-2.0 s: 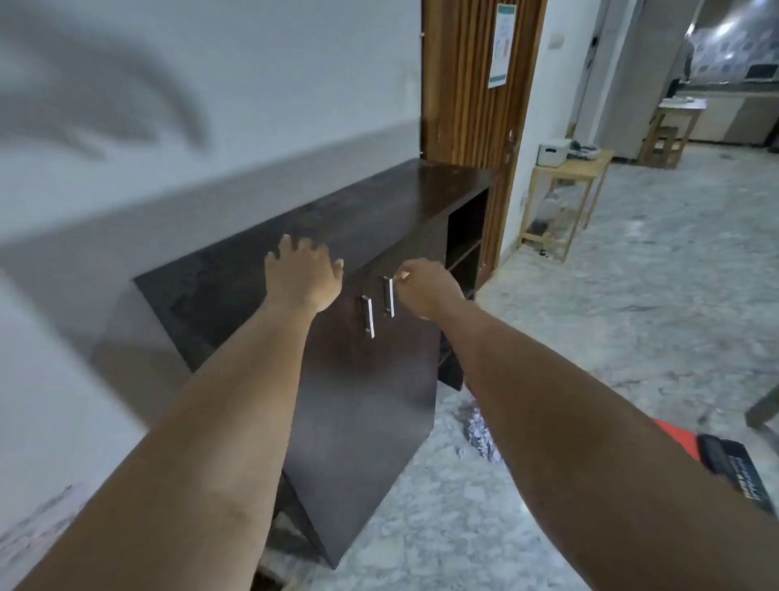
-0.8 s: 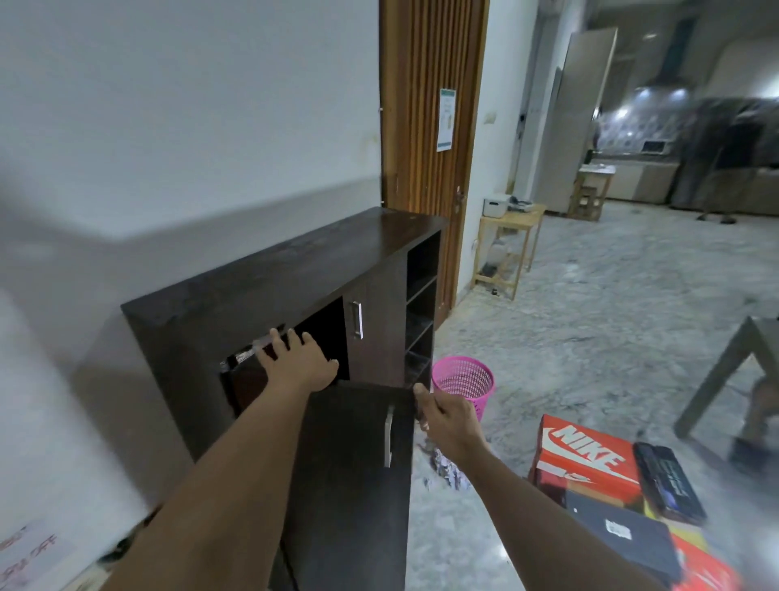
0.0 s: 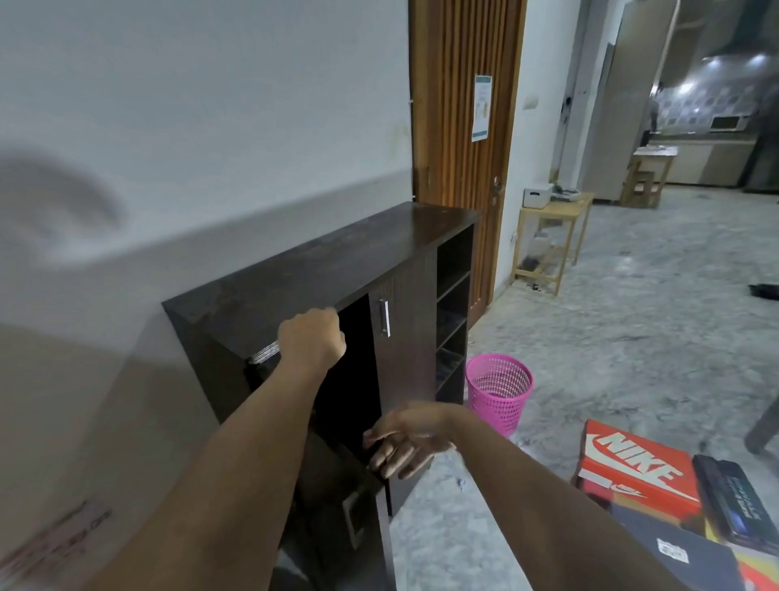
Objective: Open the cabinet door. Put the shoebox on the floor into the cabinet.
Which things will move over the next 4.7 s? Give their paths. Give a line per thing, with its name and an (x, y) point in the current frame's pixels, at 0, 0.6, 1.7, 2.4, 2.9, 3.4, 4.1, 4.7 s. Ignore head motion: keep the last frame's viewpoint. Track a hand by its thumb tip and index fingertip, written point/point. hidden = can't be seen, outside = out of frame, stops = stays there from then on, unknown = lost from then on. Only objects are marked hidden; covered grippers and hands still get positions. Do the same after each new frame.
dark wooden cabinet door: (347, 524) (339, 581) stops
dark wooden cabinet door: (408, 359) (420, 310) (483, 333) (490, 331) (481, 439) stops
dark gray Onitsuka Tiger shoebox: (676, 552) (676, 552) (676, 552) (676, 552) (676, 552) (683, 511) (639, 543) (438, 529)
left hand: (333, 333)/(325, 329) (374, 281)/(363, 269) (374, 278)/(363, 268) (411, 278)/(395, 265) (599, 374)/(577, 372) (645, 489)/(629, 484) (595, 517)/(595, 525) (415, 553)/(404, 563)
right hand: (371, 437)/(368, 452) (383, 298)/(380, 310) (503, 294)/(537, 288) (526, 282)/(575, 281) (681, 377)/(713, 390) (715, 517)/(733, 534) (679, 559)/(699, 565) (478, 527)/(474, 513)

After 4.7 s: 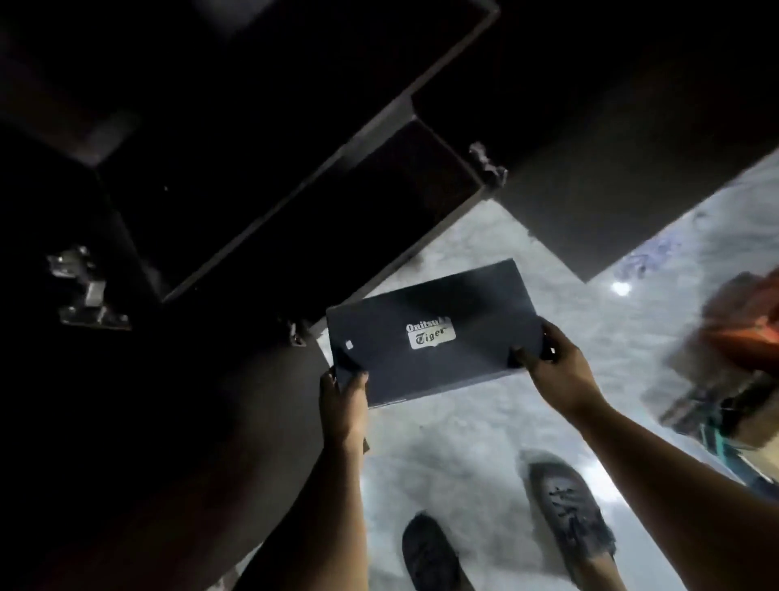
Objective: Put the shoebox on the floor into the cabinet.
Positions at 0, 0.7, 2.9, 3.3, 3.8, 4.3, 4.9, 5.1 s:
dark gray Onitsuka Tiger shoebox: (432, 333) (313, 233) (314, 277) stops
tan cardboard shoebox: hidden hidden (441, 274) (302, 245) (290, 239) (303, 266) stops
left hand: (367, 366)/(352, 366) (290, 281)/(285, 290) (390, 289)/(375, 286) (280, 261)/(270, 266) (249, 229)/(252, 238) (352, 270)/(359, 280) (743, 413)/(721, 412) (770, 452)/(744, 437)
right hand: (518, 352)/(524, 321) (347, 221)/(359, 195) (498, 283)/(506, 256) (344, 210)/(348, 182) (317, 187)/(323, 161) (427, 240)/(436, 243) outside outside

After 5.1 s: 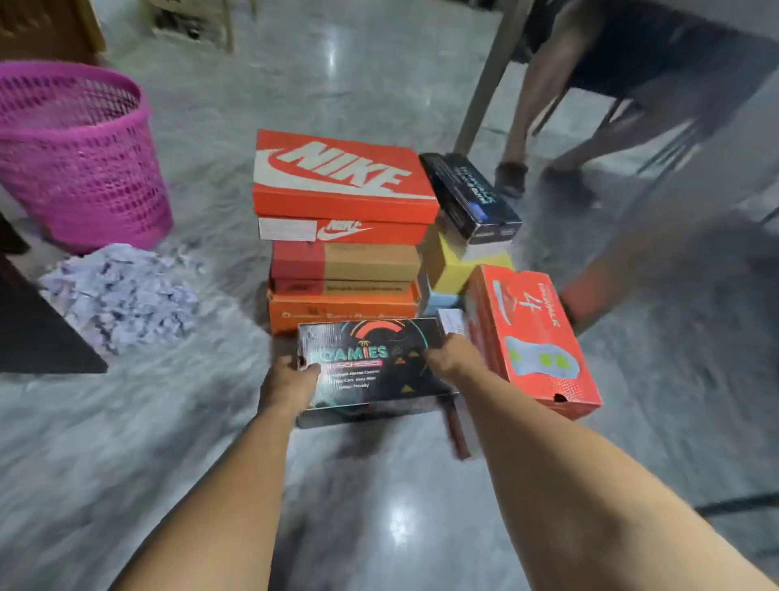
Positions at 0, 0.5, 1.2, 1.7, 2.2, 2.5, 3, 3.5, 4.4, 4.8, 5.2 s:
black Skechers Foamies shoebox: (371, 366) (341, 383) outside hidden hidden hidden hidden hidden hidden hidden hidden
red GoWalk 4 shoebox: (533, 338) (533, 338) (533, 338) (533, 338) (533, 338) (533, 338) (533, 338) (544, 335) (133, 461) outside outside
left hand: (322, 362)/(309, 369) (269, 400)/(268, 408) unknown
right hand: (419, 351)/(431, 355) (401, 390)/(416, 397) outside unknown

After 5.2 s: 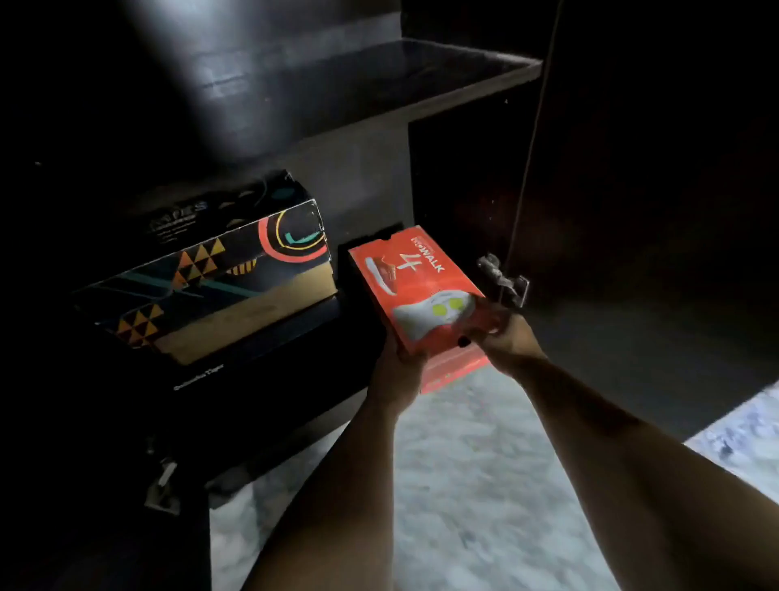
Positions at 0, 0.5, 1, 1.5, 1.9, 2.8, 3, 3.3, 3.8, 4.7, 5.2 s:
red GoWalk 4 shoebox: (420, 299) (408, 270) (432, 324) stops
white Skechers Arch Fit shoebox: outside outside outside outside outside (613, 514) (506, 355) (415, 269) (405, 223) (430, 254) (430, 254)
left hand: (429, 353)/(408, 321) (409, 309)/(392, 303) (488, 394)/(477, 426) outside unknown
right hand: (465, 336)/(459, 314) (444, 294)/(453, 268) (527, 395)/(534, 398) unknown

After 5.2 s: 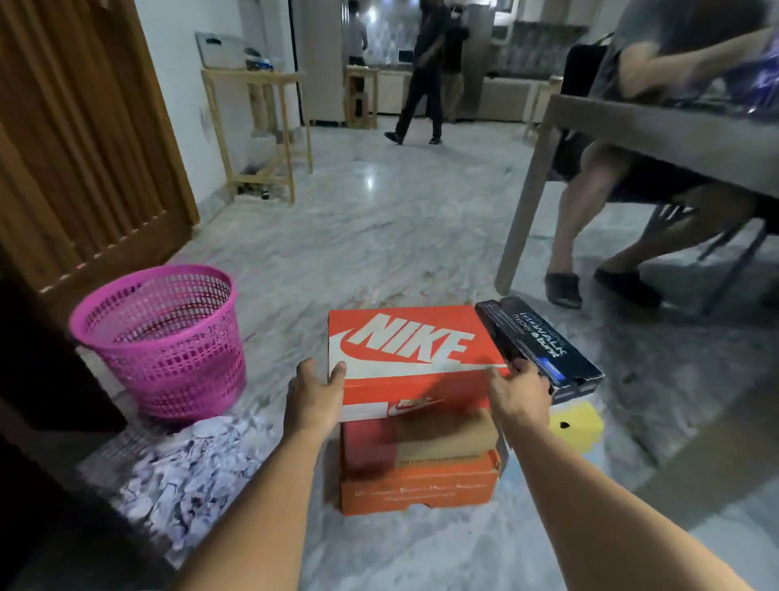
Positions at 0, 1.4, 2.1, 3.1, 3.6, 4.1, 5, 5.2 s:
tan and red Skechers Performance shoebox: (417, 439) (417, 439) (417, 439) (417, 439) (417, 439) (409, 424) outside hidden

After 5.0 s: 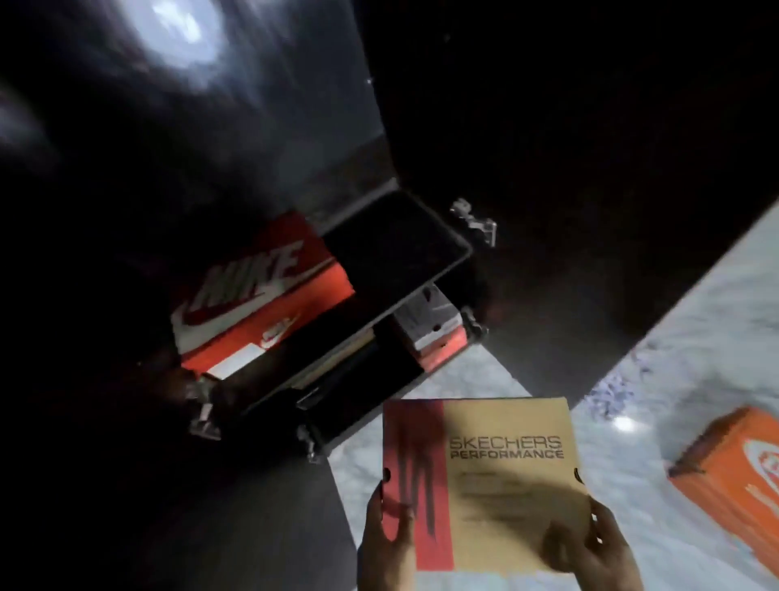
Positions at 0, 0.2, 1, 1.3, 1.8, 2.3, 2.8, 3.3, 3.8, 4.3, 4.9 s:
tan and red Skechers Performance shoebox: (481, 481) (338, 359) (179, 235) (216, 265) stops
orange Dr. Osha shoebox: (736, 481) (736, 481) (736, 481) (736, 481) (736, 481) outside outside (534, 504) (181, 214) (132, 178) (116, 180)
left hand: (416, 507)/(394, 468) (280, 411)/(254, 396) (156, 307)/(149, 330) (214, 340)/(231, 354) (695, 492)/(670, 501) (747, 483)/(732, 465) (714, 492)/(693, 470) (405, 557)/(390, 531) (94, 354)/(63, 340) (101, 299)/(98, 313) (302, 288)/(304, 304)
right hand: (554, 531)/(560, 488) (437, 391)/(445, 358) (264, 241)/(296, 225) (334, 259)/(386, 274) outside outside outside outside/(689, 588) (355, 232)/(372, 190) (240, 174)/(280, 157) (409, 219)/(427, 228)

